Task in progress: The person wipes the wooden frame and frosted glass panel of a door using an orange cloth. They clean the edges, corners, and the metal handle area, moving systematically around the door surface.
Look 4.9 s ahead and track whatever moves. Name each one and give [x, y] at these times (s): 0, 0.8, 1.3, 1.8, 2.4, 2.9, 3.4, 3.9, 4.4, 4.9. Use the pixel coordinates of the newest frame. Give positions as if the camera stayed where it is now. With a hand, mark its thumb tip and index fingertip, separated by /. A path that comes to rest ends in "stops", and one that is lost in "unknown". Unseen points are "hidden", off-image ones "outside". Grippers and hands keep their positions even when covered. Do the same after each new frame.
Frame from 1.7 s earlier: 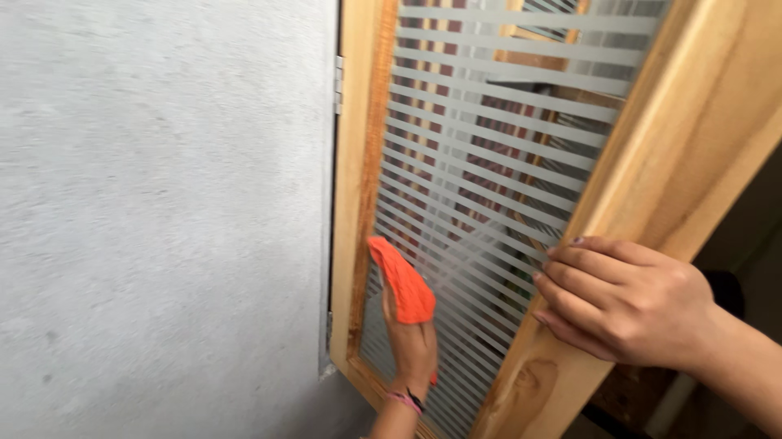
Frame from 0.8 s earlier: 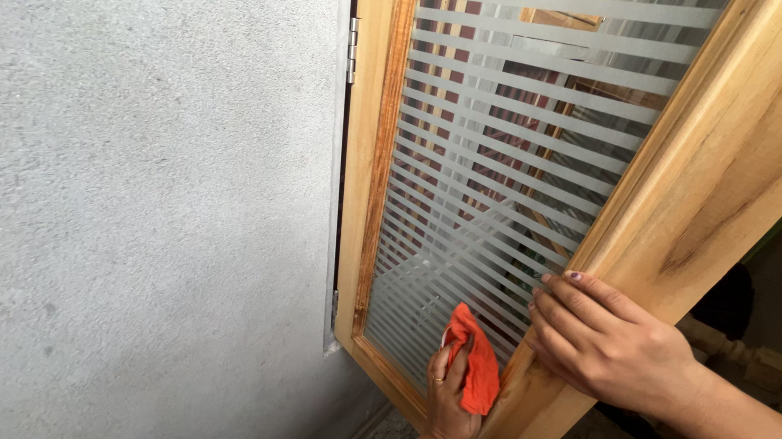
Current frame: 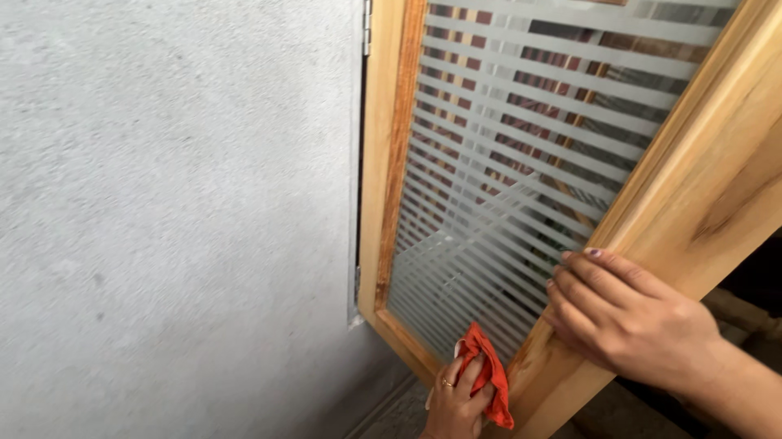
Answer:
orange cloth: [486, 370] [472, 391] [443, 378] [395, 319] [434, 363] [401, 325] [390, 317] [426, 336] [403, 306] [423, 349]
wooden door with striped frosted glass: [519, 165] [524, 171] [523, 185] [539, 194] [547, 208] [549, 209] [550, 204] [553, 213] [548, 215] [544, 212]
left hand: [488, 400]/[489, 384] [465, 410]/[470, 404] [432, 398]/[446, 384] [377, 337]/[392, 315] [415, 383]/[434, 365] [391, 341]/[403, 317] [383, 328]/[387, 311] [414, 345]/[420, 317] [398, 321]/[401, 294] [415, 369]/[423, 342]
right hand: [556, 314]/[557, 282] [518, 357]/[524, 323] outside/[458, 404] [451, 419]/[447, 394] [450, 421]/[448, 405] [443, 426]/[448, 408] [447, 428]/[454, 410] [456, 419]/[453, 411] [449, 410]/[445, 405] [442, 432]/[450, 411]

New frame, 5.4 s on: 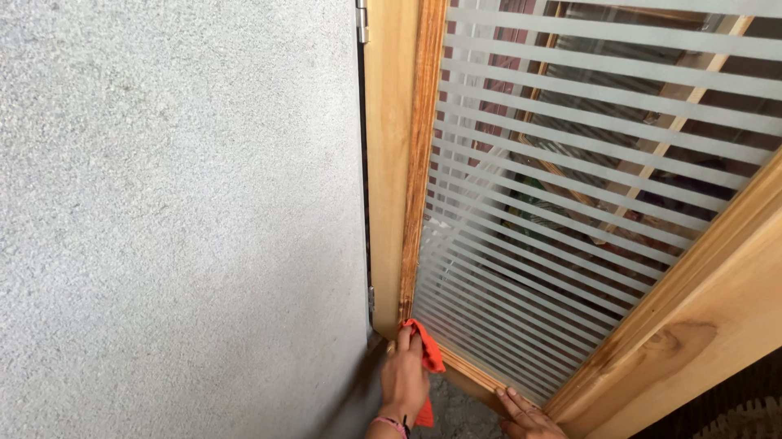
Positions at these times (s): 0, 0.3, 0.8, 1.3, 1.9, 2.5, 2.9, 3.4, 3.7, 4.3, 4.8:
orange cloth: [428, 351] [454, 359] [435, 306] [440, 358] [486, 384] [478, 378] [446, 368] [463, 377] [498, 396] [451, 359] [483, 382]
wooden door with striped frosted glass: [560, 180] [556, 175] [559, 178] [555, 184] [556, 177] [557, 176] [552, 178] [554, 179] [558, 178] [552, 167] [552, 173]
left hand: [418, 367]/[419, 337] [448, 381]/[451, 352] [428, 307]/[415, 273] [439, 372]/[430, 335] [471, 403]/[479, 371] [467, 382]/[469, 358] [438, 360]/[439, 345] [457, 387]/[452, 361] [485, 404]/[494, 383] [446, 364]/[438, 338] [466, 382]/[473, 357]

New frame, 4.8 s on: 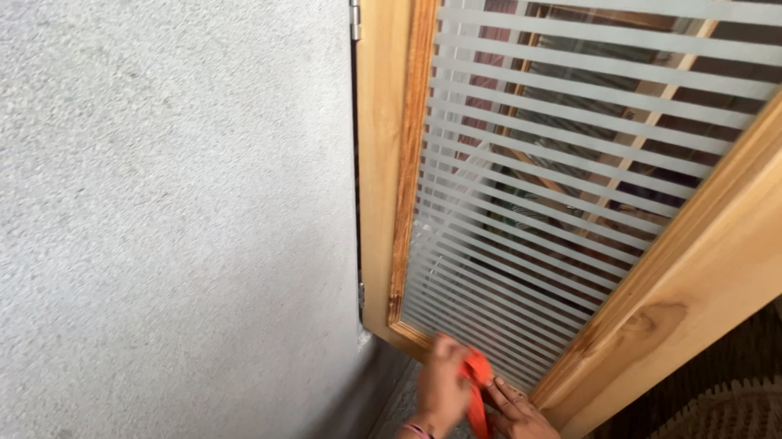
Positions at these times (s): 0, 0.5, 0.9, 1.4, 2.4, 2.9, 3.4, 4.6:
orange cloth: [477, 376] [469, 367] [465, 371] [448, 346] [436, 330] [487, 381] [441, 335] [480, 373]
left hand: [461, 376]/[467, 352] [463, 379]/[465, 353] [452, 362]/[453, 342] [443, 339]/[426, 316] [441, 342]/[429, 316] [479, 386]/[477, 365] [435, 326]/[418, 301] [471, 377]/[472, 356]
right hand: [497, 422]/[491, 415] [493, 433]/[492, 409] [490, 416]/[483, 405] [486, 402]/[487, 394] [485, 405]/[486, 398] [491, 426]/[488, 419] [496, 421]/[491, 414] [488, 438]/[485, 412]

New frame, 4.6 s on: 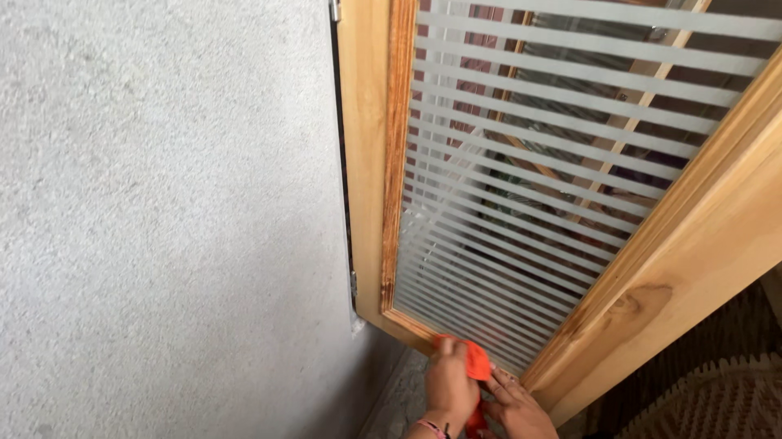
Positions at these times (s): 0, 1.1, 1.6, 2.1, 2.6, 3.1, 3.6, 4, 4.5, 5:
orange cloth: [475, 366] [554, 406] [637, 357] [564, 407] [727, 394] [700, 287] [741, 355] [759, 280] [642, 391] [778, 338]
wooden door with striped frosted glass: [528, 159] [535, 168] [547, 170] [672, 179] stops
left hand: [466, 370]/[466, 350] [550, 368]/[543, 351] [628, 350]/[625, 305] [566, 405]/[553, 368] [710, 410]/[691, 353] [615, 395]/[585, 348] [613, 396]/[590, 354] [625, 402]/[602, 358] [619, 400]/[599, 358] [643, 403]/[622, 361]
right hand: [484, 430]/[481, 405] [597, 423]/[597, 416] [645, 402]/[682, 352] [696, 409]/[758, 380] [718, 429]/[744, 408] [717, 354]/[714, 329] [746, 402]/[766, 401] [769, 342]/[777, 326] [666, 406]/[656, 389] [759, 357]/outside

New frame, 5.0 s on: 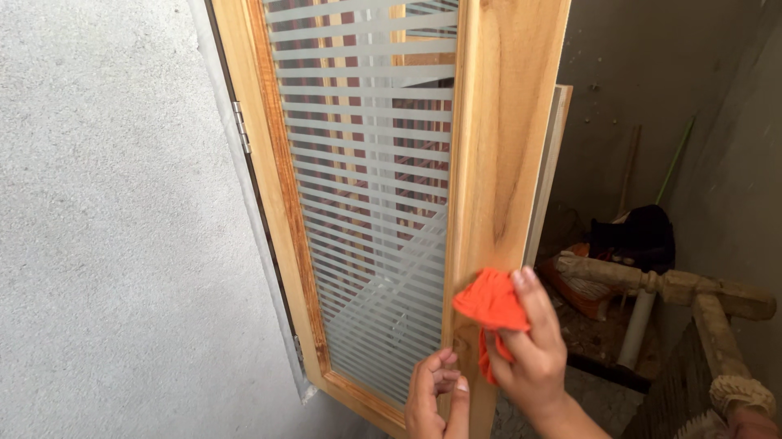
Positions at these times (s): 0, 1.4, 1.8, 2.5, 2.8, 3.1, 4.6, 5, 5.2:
orange cloth: [492, 309] [466, 372] [492, 388] [495, 357] [515, 279] [470, 231] outside [467, 374] [465, 345]
left hand: [462, 379]/[448, 350] [466, 386]/[449, 353] [495, 403]/[475, 352] [456, 392]/[476, 336] [475, 374]/[479, 345] [458, 378]/[446, 346] [429, 389]/[423, 359] [464, 392]/[459, 359] [475, 389]/[465, 356]
right hand: [491, 324]/[494, 304] [473, 393]/[460, 362] [492, 393]/[488, 352] [476, 383]/[480, 334] [494, 300]/[490, 271] [461, 272]/[446, 245] outside [481, 408]/[475, 394] [472, 383]/[463, 363]

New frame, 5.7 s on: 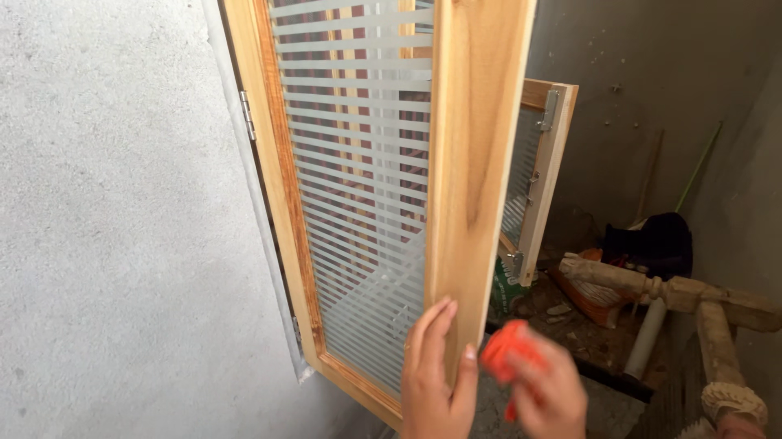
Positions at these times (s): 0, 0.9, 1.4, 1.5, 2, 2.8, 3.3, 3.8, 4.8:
orange cloth: [512, 355] [512, 259] [507, 235] [506, 244] [482, 276] [503, 257] [443, 296] [482, 218] [485, 174]
wooden door with striped frosted glass: [373, 213] [362, 136] [376, 120] [377, 129] [415, 141] [429, 135] [356, 168] [406, 171] [394, 180]
left hand: [465, 348]/[450, 305] [495, 244]/[480, 205] [501, 228]/[491, 198] [497, 212]/[482, 214] [507, 229]/[484, 214] [531, 251]/[490, 228] [400, 289]/[373, 272] [497, 240]/[495, 224] [495, 262]/[480, 275]
right hand: [510, 374]/[508, 353] [504, 230]/[489, 207] [501, 231]/[485, 215] [497, 239]/[483, 216] [483, 267]/[457, 253] [506, 272]/[483, 233] [455, 275]/[414, 272] [480, 232]/[479, 201] [487, 179]/[473, 146]

